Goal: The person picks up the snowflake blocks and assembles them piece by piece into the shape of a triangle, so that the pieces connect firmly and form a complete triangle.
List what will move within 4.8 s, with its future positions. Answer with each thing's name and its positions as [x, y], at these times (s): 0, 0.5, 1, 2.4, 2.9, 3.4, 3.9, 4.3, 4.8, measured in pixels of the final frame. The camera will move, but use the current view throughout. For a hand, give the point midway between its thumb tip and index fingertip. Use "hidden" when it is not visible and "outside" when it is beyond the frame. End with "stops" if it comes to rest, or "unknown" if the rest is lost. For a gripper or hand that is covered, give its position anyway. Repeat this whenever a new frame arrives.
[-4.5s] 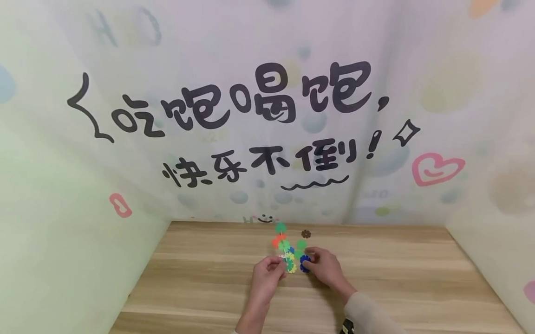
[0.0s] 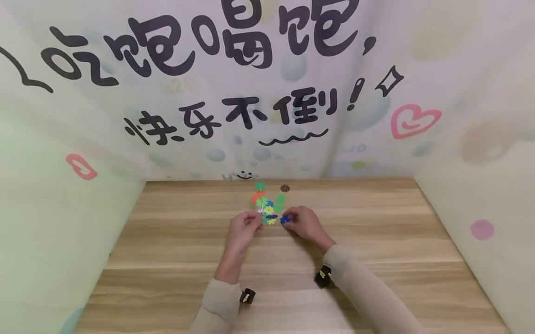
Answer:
multicolored snowflake block assembly: [262, 203] [259, 202] [260, 204] [262, 207] [263, 207] [252, 203] stops
dark blue snowflake block: [285, 220] [287, 219] [286, 216] [280, 221] [278, 221] [270, 216] stops
left hand: [261, 217] [259, 215] [259, 216] [261, 221] [260, 220] [251, 217] stops
right hand: [282, 220] [286, 218] [286, 213] [280, 217] [278, 218] [288, 199] [289, 187] [284, 188] [284, 190]

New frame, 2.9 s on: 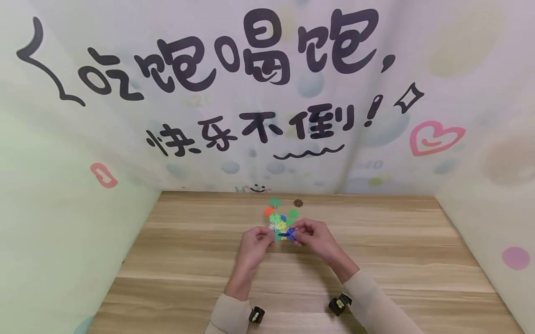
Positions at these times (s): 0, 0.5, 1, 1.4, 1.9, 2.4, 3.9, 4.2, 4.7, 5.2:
multicolored snowflake block assembly: [276, 220] [265, 215] [264, 214] [264, 215] [265, 215] [265, 215] [269, 218] [271, 218] [271, 218] [266, 216]
dark blue snowflake block: [283, 235] [275, 230] [274, 229] [274, 229] [275, 229] [275, 229] [279, 232] [280, 232] [280, 233] [276, 230]
brown snowflake block: [298, 202] [298, 202] [298, 202] [298, 201] [298, 203] [301, 209] [299, 231] [299, 231] [297, 230] [292, 229]
left hand: [273, 233] [264, 229] stops
right hand: [291, 231] [301, 212] [302, 200] [297, 200] [297, 203] [301, 209] [300, 228] [298, 230] [296, 229] [289, 229]

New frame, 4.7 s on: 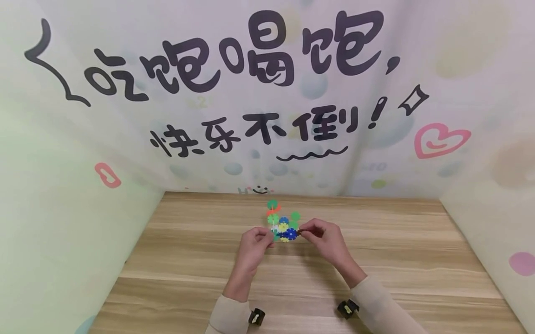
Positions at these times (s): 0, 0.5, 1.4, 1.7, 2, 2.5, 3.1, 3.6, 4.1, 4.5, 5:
green snowflake block: [296, 216] [296, 216] [296, 216] [297, 217] [298, 218] [301, 220] [309, 227] [306, 231] [305, 231] [305, 233] [306, 236]
right hand: [299, 231] [292, 230] [293, 215] [294, 217] [296, 218] [298, 218] [308, 223] [305, 226] [305, 228] [304, 229] [304, 232]

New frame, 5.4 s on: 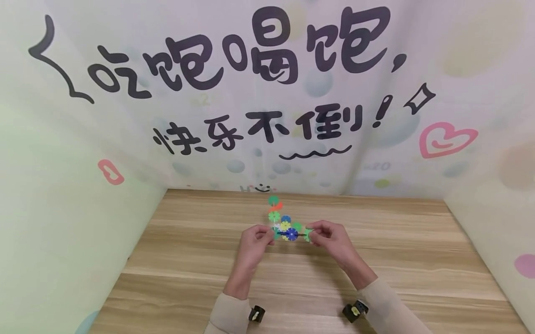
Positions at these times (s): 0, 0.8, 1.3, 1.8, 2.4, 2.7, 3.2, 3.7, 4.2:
multicolored snowflake block assembly: [275, 217] [274, 238] [272, 246] [270, 246] [272, 250] [272, 250] [273, 252] [274, 253] [276, 254]
dark blue snowflake block: [283, 234] [285, 256] [282, 263] [280, 265] [280, 270] [281, 270] [282, 272] stops
dark blue snowflake block: [292, 235] [295, 255] [292, 261] [290, 263] [290, 269] [291, 270] [291, 272] [293, 274] [295, 275]
brown snowflake block: [302, 235] [305, 254] [301, 259] [299, 261] [300, 268] [300, 269] [301, 271] [302, 274] [304, 275]
green snowflake block: [308, 235] [312, 252] [309, 257] [306, 260] [308, 266] [307, 268] [309, 270] [311, 274] [312, 275]
green snowflake block: [298, 226] [298, 226] [298, 226] [298, 226] [298, 226] [296, 227] [292, 230] [284, 234] [284, 235]
left hand: [273, 231] [265, 222] [265, 226] [263, 227] [266, 229] [267, 230] [268, 230] [271, 230] [272, 232]
right hand: [307, 231] [311, 248] [308, 252] [307, 243] [296, 222] [295, 226] [293, 228] [287, 232] [285, 235]

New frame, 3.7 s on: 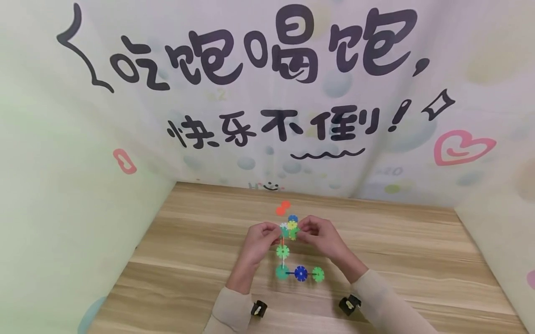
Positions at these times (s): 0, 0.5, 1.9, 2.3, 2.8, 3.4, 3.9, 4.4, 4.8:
multicolored snowflake block assembly: [283, 251] [284, 253] [270, 250] [268, 250] [271, 251] [270, 251] [272, 251] [274, 252] [278, 254]
dark blue snowflake block: [291, 273] [292, 274] [274, 273] [272, 271] [275, 274] [275, 273] [277, 273] [280, 274] [285, 277]
dark blue snowflake block: [301, 274] [302, 275] [284, 275] [282, 274] [285, 276] [285, 275] [287, 274] [290, 276] [295, 279]
brown snowflake block: [310, 274] [312, 276] [293, 277] [291, 277] [294, 279] [294, 278] [296, 277] [300, 278] [305, 281]
green snowflake block: [318, 275] [320, 276] [301, 280] [300, 280] [302, 282] [302, 281] [305, 279] [308, 280] [313, 282]
green snowflake block: [293, 233] [293, 234] [284, 234] [281, 234] [284, 235] [284, 235] [284, 234] [286, 235] [291, 238]
orange snowflake block: [285, 205] [285, 205] [285, 205] [285, 205] [285, 206] [291, 207] [301, 216] [303, 236] [304, 239]
right hand: [296, 231] [295, 234] [297, 206] [295, 199] [284, 203] [289, 207] [299, 214] [303, 231] [303, 235]

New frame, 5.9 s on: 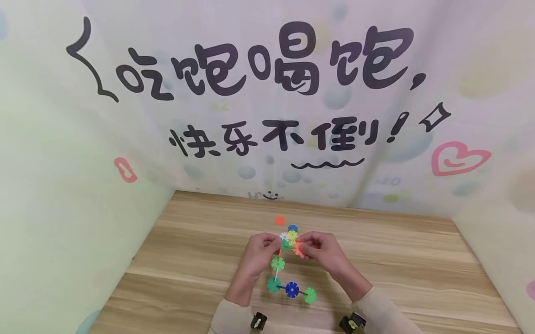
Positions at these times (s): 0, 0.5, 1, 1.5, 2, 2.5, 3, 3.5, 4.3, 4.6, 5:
yellow snowflake block: [296, 244] [296, 244] [296, 244] [298, 244] [299, 245] [301, 245] [305, 247] [309, 249] [307, 250] [307, 250] [303, 246]
right hand: [296, 244] [300, 234] [298, 243] [295, 245] [295, 247] [299, 246] [306, 246] [309, 248] [307, 251] stops

